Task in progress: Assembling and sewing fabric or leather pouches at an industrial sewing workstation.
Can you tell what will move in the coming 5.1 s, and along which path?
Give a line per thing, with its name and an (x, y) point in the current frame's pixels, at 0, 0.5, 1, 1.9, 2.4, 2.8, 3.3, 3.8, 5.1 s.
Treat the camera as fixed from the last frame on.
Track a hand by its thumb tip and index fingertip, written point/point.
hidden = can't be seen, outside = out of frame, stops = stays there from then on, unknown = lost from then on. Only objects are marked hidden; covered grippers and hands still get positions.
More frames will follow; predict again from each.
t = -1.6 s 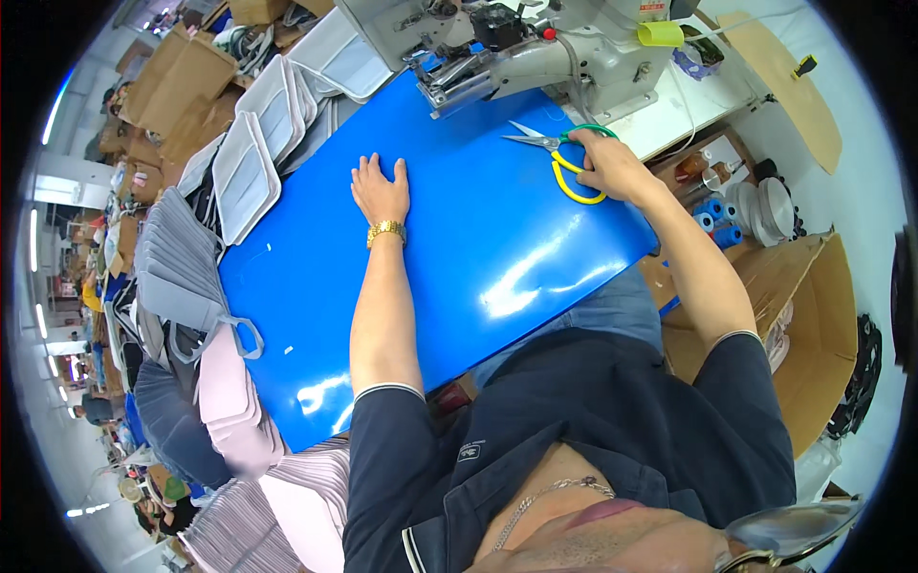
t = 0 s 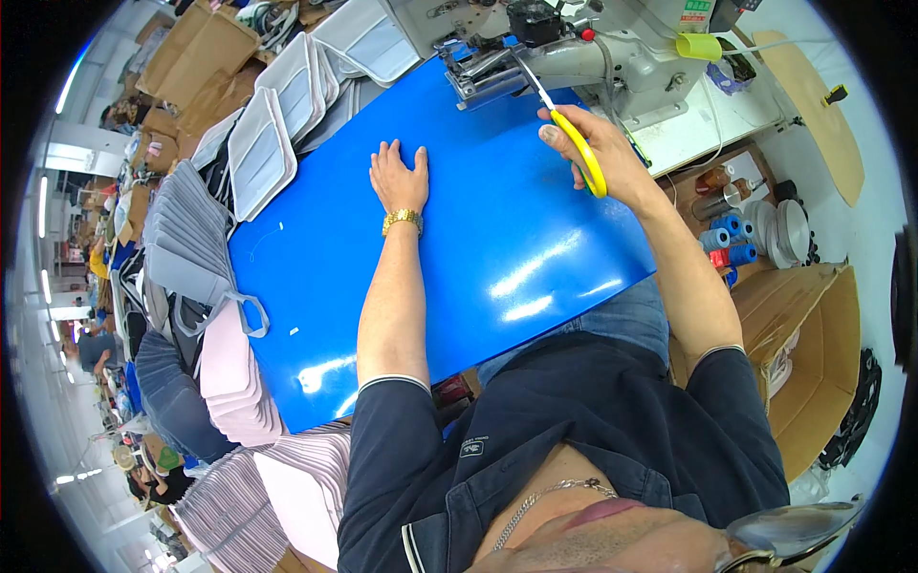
scissors with yellow and green handles: (562, 125) (551, 142) (569, 134) (570, 137) (545, 136) (499, 131) (525, 150) (578, 170) (578, 170)
right hand: (538, 131)/(543, 118) (533, 160)/(530, 133) (582, 103)/(530, 120) (581, 109)/(527, 125) (561, 111)/(505, 120) (501, 115)/(479, 108) (525, 145)/(503, 133) (583, 115)/(586, 106) (576, 52)/(583, 54)

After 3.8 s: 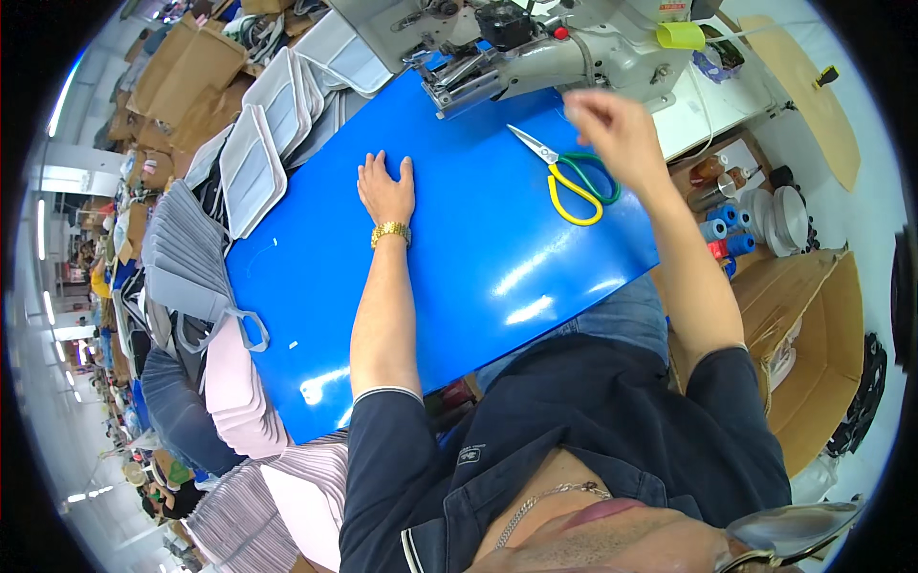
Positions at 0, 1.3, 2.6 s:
right hand: (567, 116)/(570, 105) (557, 51)/(565, 52) (796, 221)/(798, 216)

